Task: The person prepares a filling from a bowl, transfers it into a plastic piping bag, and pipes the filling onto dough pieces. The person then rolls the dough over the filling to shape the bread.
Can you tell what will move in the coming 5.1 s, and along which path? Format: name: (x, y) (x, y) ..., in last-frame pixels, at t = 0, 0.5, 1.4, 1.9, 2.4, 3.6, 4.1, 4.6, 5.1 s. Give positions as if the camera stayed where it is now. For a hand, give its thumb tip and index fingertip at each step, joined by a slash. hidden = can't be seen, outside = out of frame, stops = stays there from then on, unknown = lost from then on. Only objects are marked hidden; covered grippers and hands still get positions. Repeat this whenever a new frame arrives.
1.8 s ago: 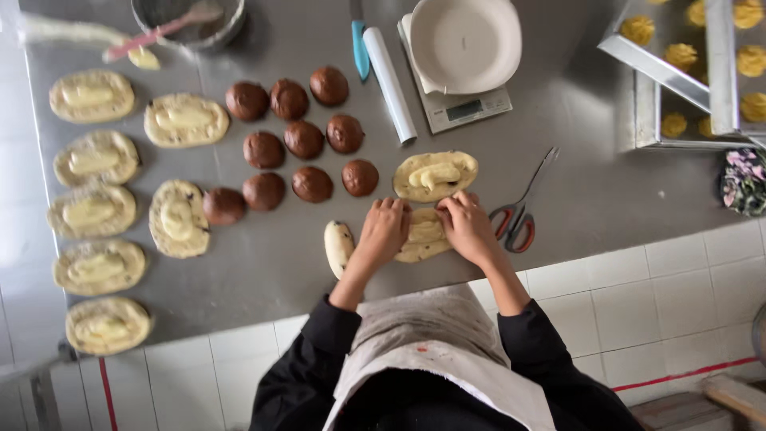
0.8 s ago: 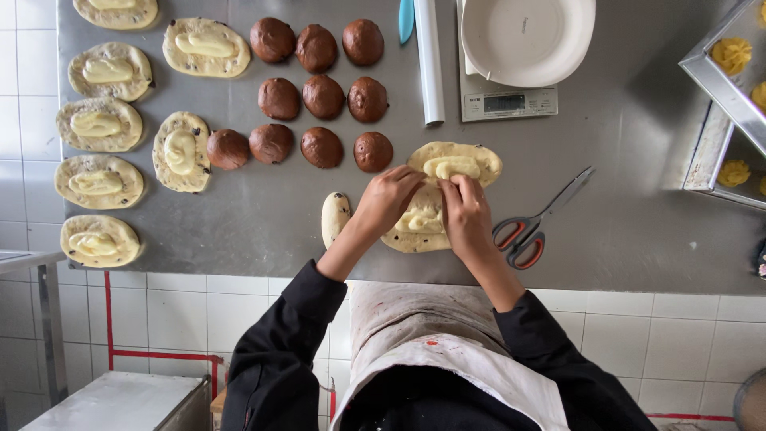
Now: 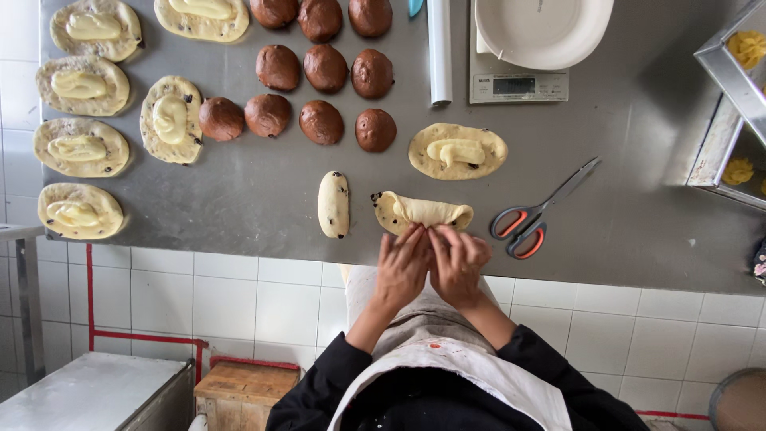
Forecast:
cream-filled chocolate chip dough piece: (423, 212) (424, 221) (420, 215) (421, 218) (422, 220) (424, 217) (422, 219) (422, 227) (421, 230)
left hand: (421, 252)/(422, 231) (386, 210)/(393, 197) (417, 257)/(417, 232) (417, 255)/(420, 230) (392, 236)/(386, 228) (418, 257)/(421, 236) (416, 251)/(419, 227) (413, 266)/(416, 241) (412, 261)/(403, 238)
right hand: (437, 248)/(438, 228) (466, 213)/(466, 202) (423, 251)/(427, 231) (423, 255)/(426, 236) (451, 237)/(458, 235) (425, 252)/(428, 233) (425, 249)/(430, 228) (423, 261)/(425, 240) (435, 264)/(448, 241)

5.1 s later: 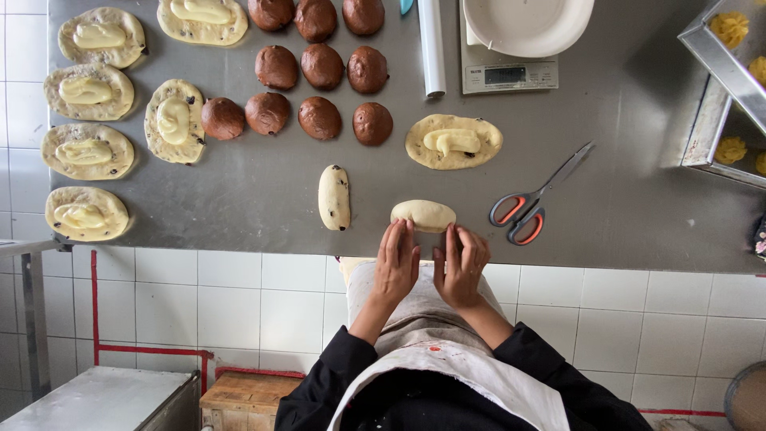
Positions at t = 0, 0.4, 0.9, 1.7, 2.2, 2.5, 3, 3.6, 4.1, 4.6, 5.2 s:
cream-filled chocolate chip dough piece: (423, 215) (422, 215) (424, 217) (431, 222) (423, 248) (428, 203) (428, 206) (422, 235) stops
left hand: (414, 247)/(404, 223) (416, 251)/(410, 227) (413, 254)/(419, 234) (428, 233)/(420, 192) (407, 260)/(422, 215) (421, 225)/(424, 180) (409, 226)/(423, 183) (418, 228)/(417, 218) (392, 241)/(389, 232) (403, 222)/(405, 213) (424, 250)/(408, 209)
right hand: (436, 249)/(449, 226) (429, 252)/(439, 228) (421, 257)/(426, 233) (421, 247)/(455, 191) (423, 260)/(430, 197) (431, 218)/(447, 159) (433, 222)/(440, 166) (428, 230)/(424, 217) (458, 233)/(453, 218) (445, 222)/(441, 215) (435, 244)/(426, 205)

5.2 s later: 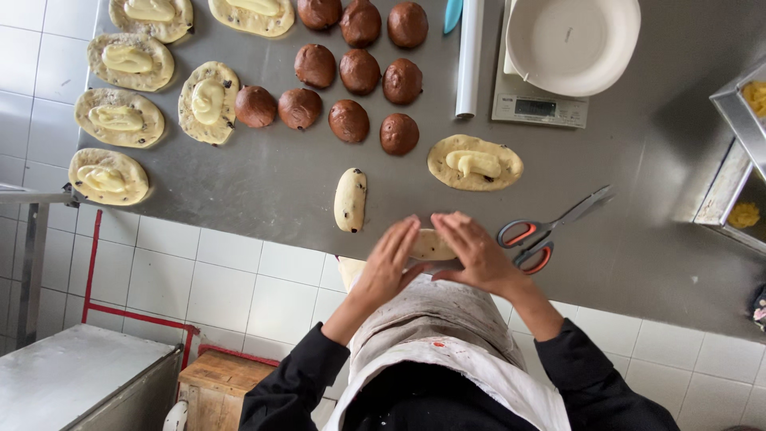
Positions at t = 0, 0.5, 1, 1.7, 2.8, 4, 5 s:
cream-filled chocolate chip dough piece: (430, 245) (426, 221) (423, 231) (327, 194) (298, 188) stops
left hand: (427, 264)/(418, 222) (406, 215)/(403, 192) (364, 239)/(358, 217) (277, 176)/(297, 156) (468, 132)/(459, 133) (457, 194)/(460, 169) (456, 179)/(460, 161)
right hand: (439, 259)/(436, 220) (424, 245)/(420, 195) (425, 254)/(402, 211) (296, 201)/(315, 165) (486, 136)/(491, 134) (470, 187)/(472, 171) (482, 181)/(489, 168)

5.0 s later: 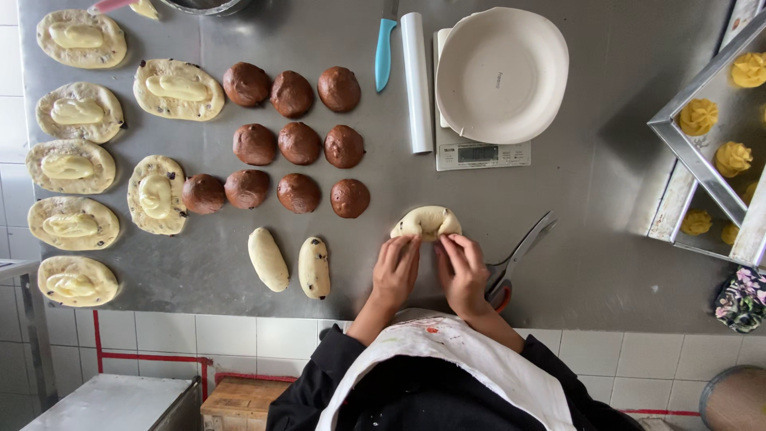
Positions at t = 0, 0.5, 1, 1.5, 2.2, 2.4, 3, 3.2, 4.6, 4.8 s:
cream-filled chocolate chip dough piece: (426, 223) (427, 220) (426, 222) (427, 223) (427, 228) (425, 233) (429, 240) (424, 238) stops
grey and orange scissors: (509, 262) (509, 262) (509, 262) (509, 262) (509, 262) (526, 264) (551, 145) stops
left hand: (415, 249)/(415, 235) (420, 256)/(419, 232) (423, 268)/(424, 237) (397, 241)/(391, 236) (414, 253)/(411, 238) (406, 252)/(404, 241) (413, 256)/(414, 238) (421, 256)/(421, 232) (408, 285)/(415, 259) (406, 276)/(411, 257)
right hand: (440, 248)/(445, 236) (437, 257)/(441, 234) (429, 265)/(430, 242) (456, 240)/(464, 238) (437, 274)/(444, 251) (479, 290)/(497, 264) (525, 191)/(541, 167) (444, 255)/(445, 233) (417, 277)/(423, 260) (420, 276)/(427, 260)

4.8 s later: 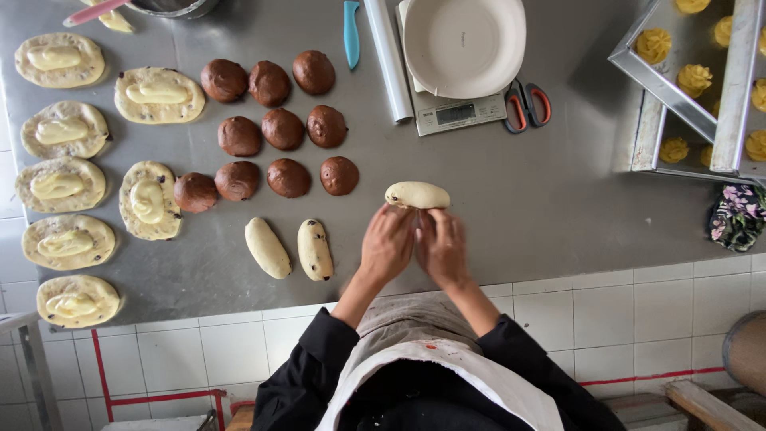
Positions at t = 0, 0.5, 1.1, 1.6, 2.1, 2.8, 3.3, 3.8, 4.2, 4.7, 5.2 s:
cream-filled chocolate chip dough piece: (418, 195) (428, 207) (419, 236) (417, 236) (415, 243) (401, 251) (327, 249) (336, 228) stops
cream-filled chocolate chip dough piece: (78, 300) (78, 300) (78, 300) (78, 300) (78, 300) (78, 300) (78, 300) (78, 300) (98, 305) (87, 301) (78, 304)
left hand: (408, 229)/(409, 208) (418, 211)/(417, 183) (419, 246)/(415, 214) (413, 252)/(400, 213) (406, 255)/(391, 221) (391, 267)/(378, 234) (298, 267)/(276, 246) (73, 331)/(63, 316) (84, 287)/(81, 279) (79, 289)/(81, 275) (82, 303)/(77, 299)
right hand: (422, 231)/(426, 213) (421, 226)/(445, 173) (414, 250)/(424, 206) (420, 254)/(429, 205) (419, 260)/(423, 217) (410, 264)/(393, 233) (321, 266)/(317, 237) (283, 264)/(288, 235) (112, 292)/(103, 282) (103, 285)/(100, 277) (90, 304)/(81, 298)

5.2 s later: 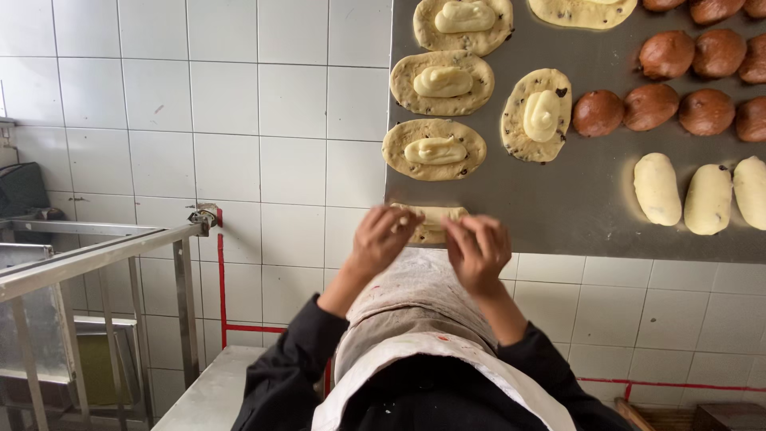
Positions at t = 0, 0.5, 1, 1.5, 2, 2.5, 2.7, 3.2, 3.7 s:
left hand: (423, 223)/(420, 217) (428, 255)/(428, 234) (404, 225)/(402, 224) (423, 249)/(419, 228) (423, 250)/(427, 229) (421, 260)/(426, 242) (422, 253)/(425, 234) (400, 230)/(395, 231) (414, 245)/(405, 226)
right hand: (445, 226)/(447, 217) (434, 247)/(436, 232) (454, 228)/(460, 227) (428, 248)/(434, 230) (432, 247)/(436, 231) (428, 255)/(432, 243) (432, 247)/(434, 233) (446, 231)/(458, 235) (421, 247)/(433, 229)

